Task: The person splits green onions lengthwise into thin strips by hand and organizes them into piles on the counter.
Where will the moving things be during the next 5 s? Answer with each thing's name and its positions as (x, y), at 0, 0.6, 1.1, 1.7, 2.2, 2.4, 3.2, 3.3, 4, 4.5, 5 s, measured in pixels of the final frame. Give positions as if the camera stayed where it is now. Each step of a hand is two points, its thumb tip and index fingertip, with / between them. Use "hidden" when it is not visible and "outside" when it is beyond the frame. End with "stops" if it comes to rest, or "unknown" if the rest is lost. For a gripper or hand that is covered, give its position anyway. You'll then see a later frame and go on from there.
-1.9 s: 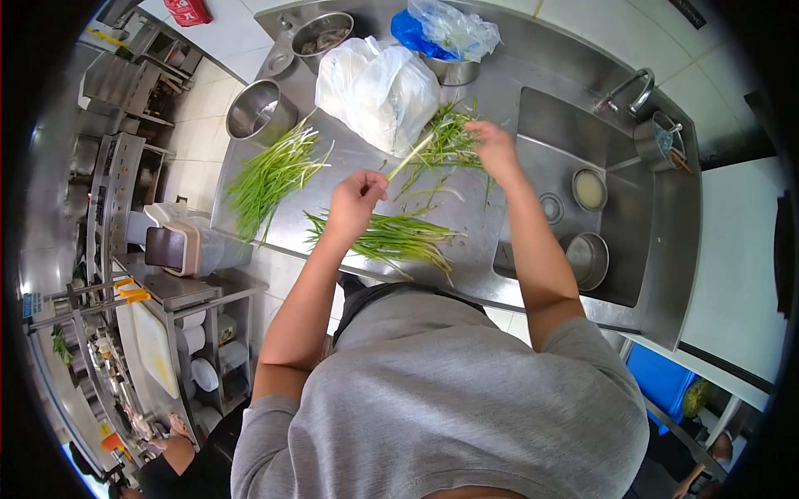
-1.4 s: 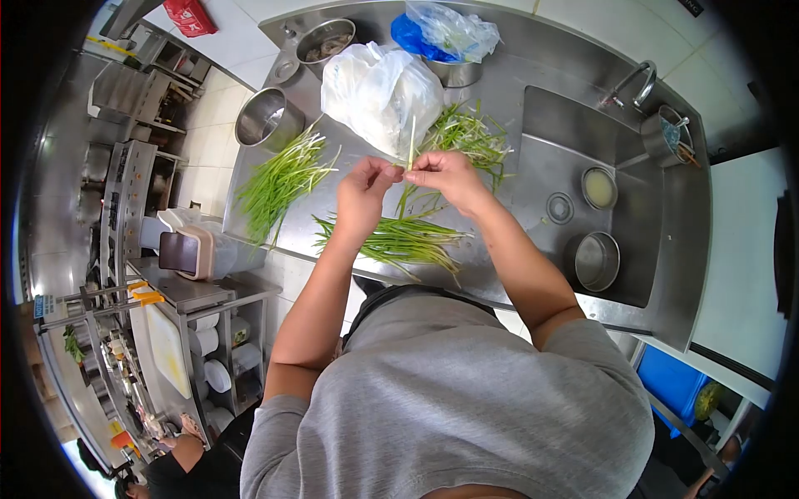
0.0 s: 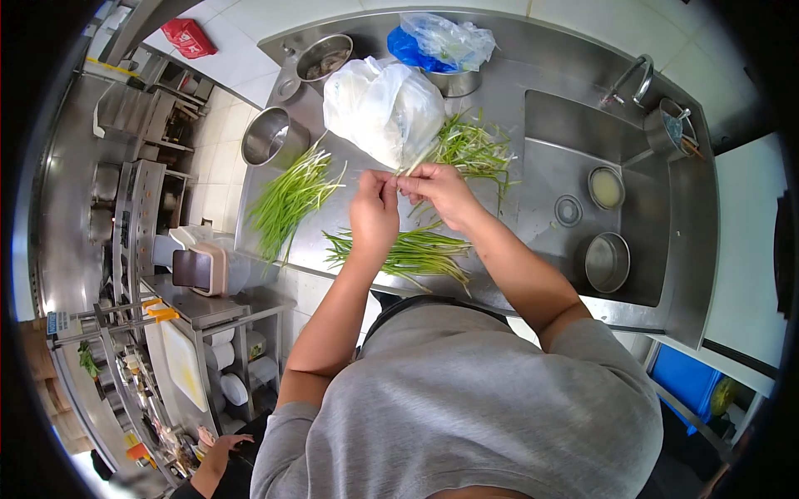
green onion: (398, 177) (375, 174) (339, 164) (314, 171) (296, 177) (288, 182) (214, 197) (215, 202) hidden hidden hidden
left hand: (390, 181)/(386, 183) (371, 161)/(374, 155) (323, 157)/(322, 151) (276, 167)/(277, 161) (253, 180)/(253, 175) (246, 186)/(248, 181) (208, 192)/(206, 185) (208, 191)/(206, 183) (290, 201)/(289, 195) (282, 193)/(281, 190) (272, 192)/(272, 190)
right hand: (407, 182)/(403, 178) (430, 160)/(428, 151) (411, 194)/(406, 185) (397, 203)/(392, 185) (403, 201)/(397, 180) (403, 199)/(398, 185) (469, 107)/(470, 104) (494, 103)/(497, 96) (369, 215)/(370, 203) (287, 196)/(291, 194) (295, 168)/(298, 166)

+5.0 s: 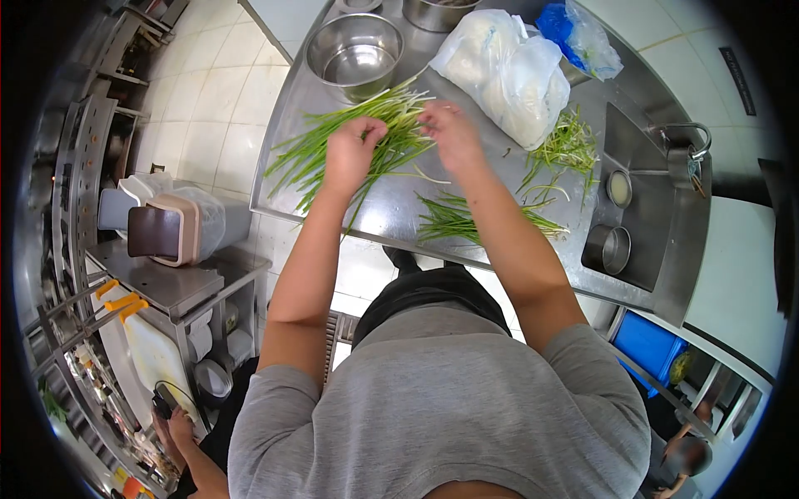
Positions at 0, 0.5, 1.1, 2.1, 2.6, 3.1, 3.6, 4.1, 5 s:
green onion: (378, 132) (396, 131) hidden hidden hidden hidden hidden hidden hidden
green onion: hidden hidden hidden hidden hidden hidden (545, 199) (561, 196) (623, 171)
left hand: (382, 130)/(378, 126) (395, 135)/(393, 132) (368, 140)/(366, 126) (380, 135)/(377, 133) (422, 158)/(422, 136) (534, 216)/(537, 204) (548, 206)/(547, 202) (561, 199)/(558, 198) (634, 163)/(630, 153)
right hand: (429, 107)/(427, 105) (421, 135)/(420, 127) (579, 153)/(581, 144) (399, 129)/(396, 130) (605, 157)/(607, 146) (554, 212)/(553, 207) (571, 203)/(571, 196) (616, 179)/(618, 170) (623, 201)/(615, 188)

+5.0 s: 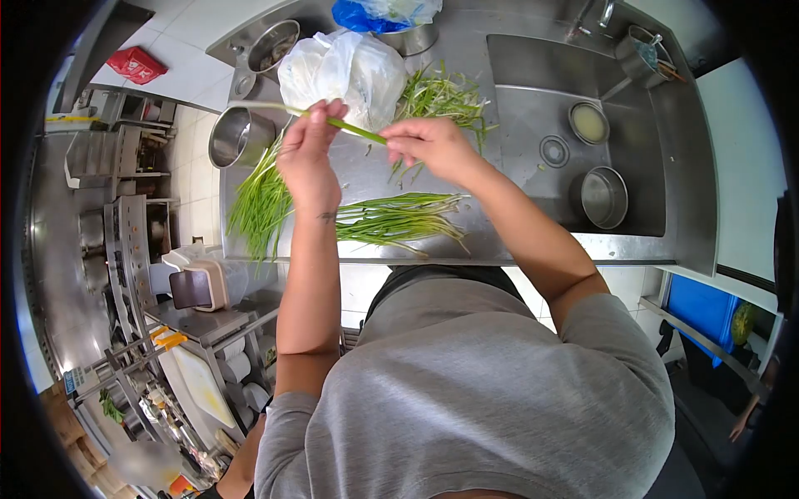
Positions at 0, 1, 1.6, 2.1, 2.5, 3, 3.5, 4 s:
green onion: hidden hidden (391, 201) (398, 153) (396, 157) (394, 164) (370, 160) (372, 142)
left hand: (318, 114)/(325, 104) (261, 193)/(258, 186) (393, 188)/(392, 173) (398, 154)/(398, 159) (395, 159)/(392, 166) (392, 164)/(386, 170) (363, 153)/(376, 161) (379, 145)/(386, 154)
right hand: (391, 144)/(381, 137) (447, 94)/(447, 74) (433, 196)/(435, 190) (419, 144)/(414, 137) (445, 116)/(444, 111) (442, 115)/(445, 112) (392, 147)/(387, 136) (394, 124)/(398, 121)

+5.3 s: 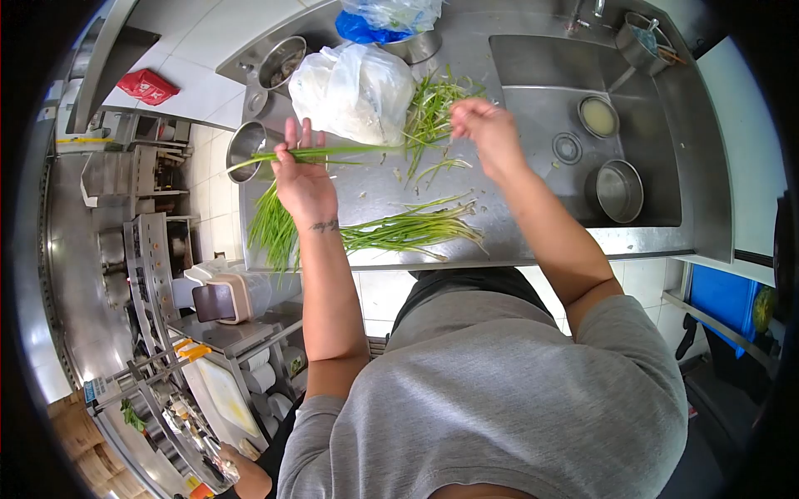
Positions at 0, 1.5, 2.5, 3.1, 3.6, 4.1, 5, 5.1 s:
green onion: (312, 152) (407, 140) hidden hidden hidden hidden hidden hidden
green onion: hidden hidden (415, 208) (412, 163) (401, 156) (389, 160) (384, 167) (384, 168)
left hand: (279, 149)/(287, 144) (387, 121)/(397, 127) (364, 187)/(358, 175) (415, 164)/(421, 166) (399, 162)/(405, 165) (386, 170)/(394, 173) (380, 172)/(379, 172) (382, 172)/(380, 170)
right hand: (454, 115)/(447, 111) (388, 107)/(386, 106) (449, 187)/(449, 184) (427, 151)/(427, 149) (425, 119)/(424, 120) (411, 152)/(402, 138) (405, 159)/(399, 151) (405, 164)/(402, 161)

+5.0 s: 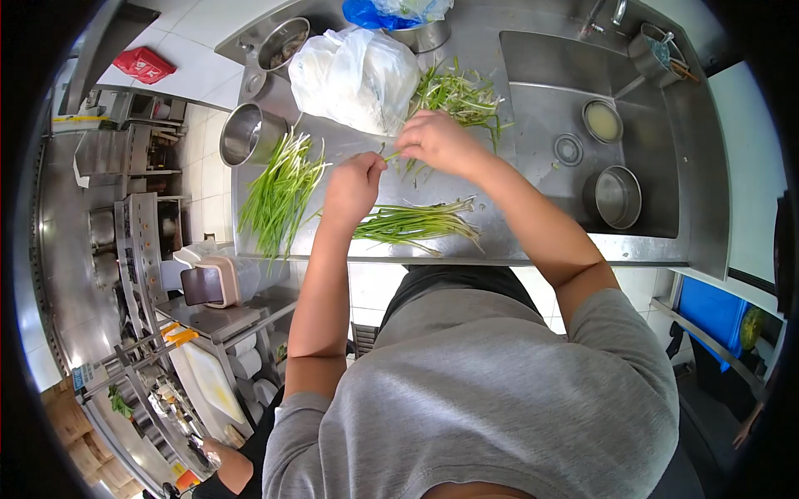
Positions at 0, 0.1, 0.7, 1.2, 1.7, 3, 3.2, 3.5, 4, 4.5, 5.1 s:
green onion: hidden hidden hidden (419, 205) (422, 195) (396, 148) (401, 150) (398, 153) (383, 161) (374, 152) (317, 145)
left hand: (380, 164)/(379, 163) (382, 164)/(380, 162) (306, 160)/(290, 136) (360, 179)/(350, 166) (433, 167)/(431, 160) (393, 150)/(396, 158) (395, 149)/(396, 159) (392, 152)/(392, 161) (382, 157)/(379, 166) (359, 128)/(367, 124) (274, 135)/(276, 133)
right hand: (407, 152)/(401, 143) (406, 157)/(404, 153) (456, 109)/(448, 105) (459, 198)/(455, 196) (453, 190)/(449, 187) (415, 132)/(416, 131) (409, 137)/(408, 142) (433, 113)/(430, 118) (449, 111)/(445, 108) (387, 137)/(382, 125) (419, 165)/(421, 161)

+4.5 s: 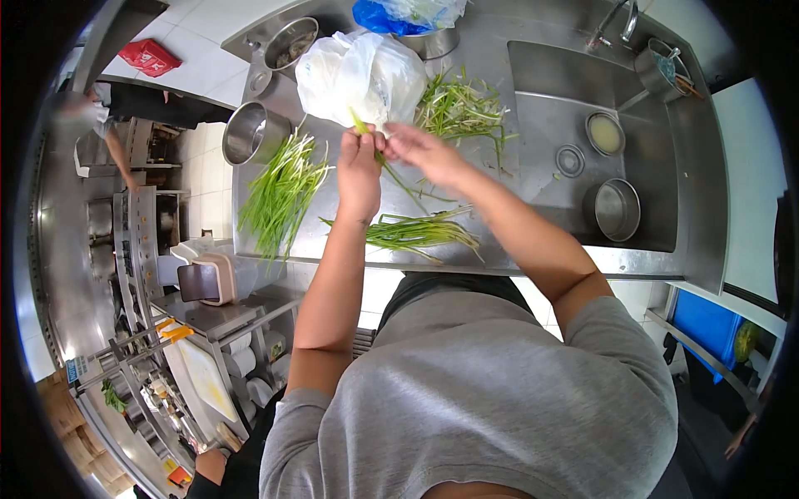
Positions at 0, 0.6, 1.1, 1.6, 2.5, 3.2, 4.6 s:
green onion: (381, 160) (324, 150) (235, 164) hidden hidden hidden hidden
green onion: hidden hidden hidden (413, 218) (378, 169) (405, 175) (385, 165)
left hand: (366, 135)/(374, 131) (280, 138)/(283, 136) (241, 166)/(242, 161) (399, 206)/(401, 199) (376, 175)/(377, 173) (402, 177)/(396, 175) (385, 166)/(384, 165)
right hand: (394, 145)/(389, 133) (425, 174)/(427, 170) (482, 92)/(485, 84) (452, 215)/(451, 212) (451, 182)/(448, 174) (420, 171)/(422, 164) (448, 137)/(453, 130)

